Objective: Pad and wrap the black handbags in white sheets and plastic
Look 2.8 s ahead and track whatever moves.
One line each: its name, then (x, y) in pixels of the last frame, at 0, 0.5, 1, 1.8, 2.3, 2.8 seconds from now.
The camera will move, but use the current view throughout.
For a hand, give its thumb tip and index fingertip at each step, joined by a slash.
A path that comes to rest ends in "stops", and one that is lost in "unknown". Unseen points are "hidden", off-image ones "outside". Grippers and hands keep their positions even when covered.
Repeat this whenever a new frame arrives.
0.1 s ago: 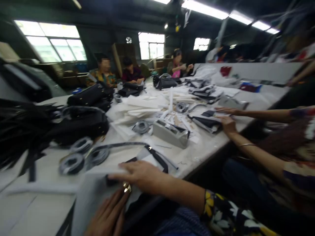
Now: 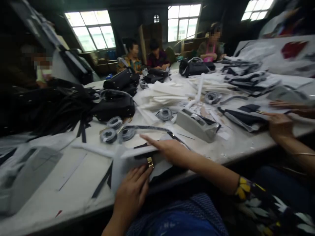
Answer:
white rectangular foam pad: (143, 151) (152, 164) (152, 167) (158, 158) stops
left hand: (143, 181)/(151, 168) (146, 182)/(148, 186) (138, 192)/(143, 186) (157, 174)/(160, 162) unknown
right hand: (159, 149)/(142, 136) (166, 171)/(147, 165) (155, 184)/(146, 167) (171, 108)/(171, 108) (207, 99)/(209, 95) (224, 113)/(218, 108)

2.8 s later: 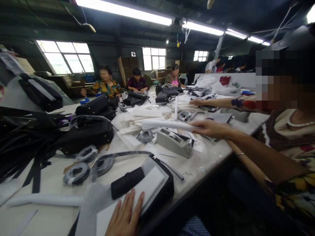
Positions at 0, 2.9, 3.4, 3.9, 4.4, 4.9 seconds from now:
black handbag with white cover sheet: (132, 195) hidden hidden hidden (109, 176) (119, 173)
white rectangular foam pad: (134, 202) hidden hidden hidden (91, 173) (104, 172)
translucent white wrapping strip: (167, 125) hidden hidden (174, 189) (157, 174) (160, 173)

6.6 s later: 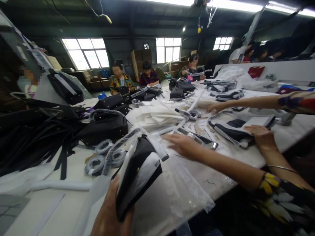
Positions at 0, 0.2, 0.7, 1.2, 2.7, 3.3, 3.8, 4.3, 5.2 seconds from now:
black handbag with white cover sheet: (135, 176) (139, 175) (137, 192) (143, 205) stops
white rectangular foam pad: (124, 167) (124, 177) (142, 197) (144, 218) stops
translucent white wrapping strip: (182, 167) (179, 181) outside (161, 156) (159, 155) (173, 209) (171, 205) (175, 215) (174, 211)
left hand: (123, 200)/(113, 183) (126, 199)/(116, 180) (147, 205)/(156, 188) (161, 228)/(167, 208) (152, 231)/(161, 208) (154, 226)/(162, 203) outside/(176, 224) outside/(175, 222) outside/(174, 220)
right hand: (170, 149)/(165, 138) (163, 227)/(156, 185) (173, 211)/(161, 207) (148, 160)/(150, 154) (157, 164)/(157, 161) (184, 218)/(167, 216) (185, 210)/(175, 213) (156, 188)/(157, 180) outside

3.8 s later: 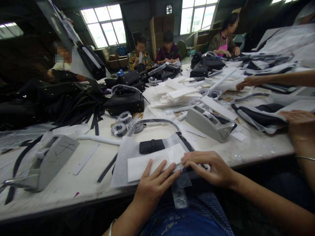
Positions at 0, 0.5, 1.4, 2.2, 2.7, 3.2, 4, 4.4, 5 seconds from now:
translucent white wrapping strip: (177, 161) (179, 169) (179, 167) (185, 178) (187, 175) (186, 191) (178, 164) (177, 162) (178, 154)
left hand: (168, 179)/(179, 172) (170, 178)/(179, 171) (163, 177)/(179, 170) (164, 178)/(179, 171) (175, 178)/(180, 170) (175, 175)/(180, 170) (170, 174)/(177, 170) (170, 173)/(176, 168) (166, 173)/(178, 164)
right hand: (189, 164)/(180, 165) (166, 150)/(167, 145) (179, 194)/(173, 191) (193, 193)/(187, 189) (194, 191)/(187, 189) (196, 208)/(186, 202) (173, 155)/(174, 156) (174, 154)/(176, 153) (215, 114)/(214, 115)

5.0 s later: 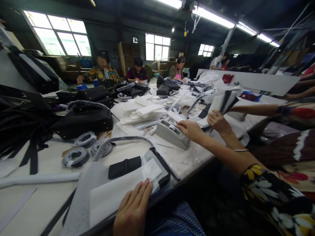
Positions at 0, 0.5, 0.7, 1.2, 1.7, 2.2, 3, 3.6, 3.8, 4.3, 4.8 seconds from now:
black handbag with white cover sheet: (127, 185) (127, 185) (127, 185) (127, 185) (127, 185) (127, 185) (127, 185) (127, 185) (127, 185) (127, 185) (130, 171)
white rectangular foam pad: (125, 192) (125, 192) (125, 192) (125, 192) (125, 192) (125, 192) (125, 192) (125, 192) (125, 192) (125, 192) (130, 174)
translucent white wrapping strip: (151, 174) (153, 174) (152, 173) (152, 173) (145, 177) (140, 180) (142, 178) (148, 182) (148, 182) (148, 182) (147, 167)
piece of clear tape: hidden (181, 130) (188, 127) (191, 139) (157, 180) (143, 180) (140, 177) (149, 180) (149, 180) (149, 180) (149, 167)
left hand: (140, 200)/(152, 184) (142, 198)/(152, 185) (142, 199)/(152, 185) (144, 199)/(152, 185) (147, 198)/(152, 185) (147, 199)/(153, 185) (148, 198)/(153, 186) (147, 198)/(154, 187) (147, 200)/(155, 188) (144, 210)/(152, 194) (107, 207)/(118, 191)
right hand: (177, 128)/(176, 129) (175, 127)/(179, 130) (186, 124)/(188, 129) (193, 138)/(193, 142) (165, 185)/(165, 185) (149, 177)/(149, 175) (144, 172)/(142, 158) (144, 172)/(135, 157) (146, 160)/(139, 157) (157, 193)/(146, 185) (156, 189)/(153, 187)

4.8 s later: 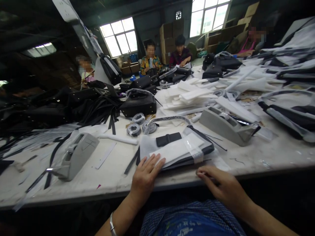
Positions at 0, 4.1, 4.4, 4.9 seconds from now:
black handbag with white cover sheet: (172, 148) (162, 140) (159, 132) (163, 123)
white rectangular foam pad: (173, 150) (157, 135) (153, 128) (157, 118)
translucent white wrapping strip: (194, 147) (180, 122) (172, 116) (176, 108)
translucent white wrapping strip: hidden (205, 152) (201, 157) (177, 166)
left hand: (156, 168)/(164, 160) (149, 154)/(143, 139) (149, 152)/(141, 138) (149, 149)/(145, 134)
right hand: (199, 170)/(195, 168) (212, 180)/(207, 175) (202, 180)/(194, 162) (161, 168)/(159, 153)

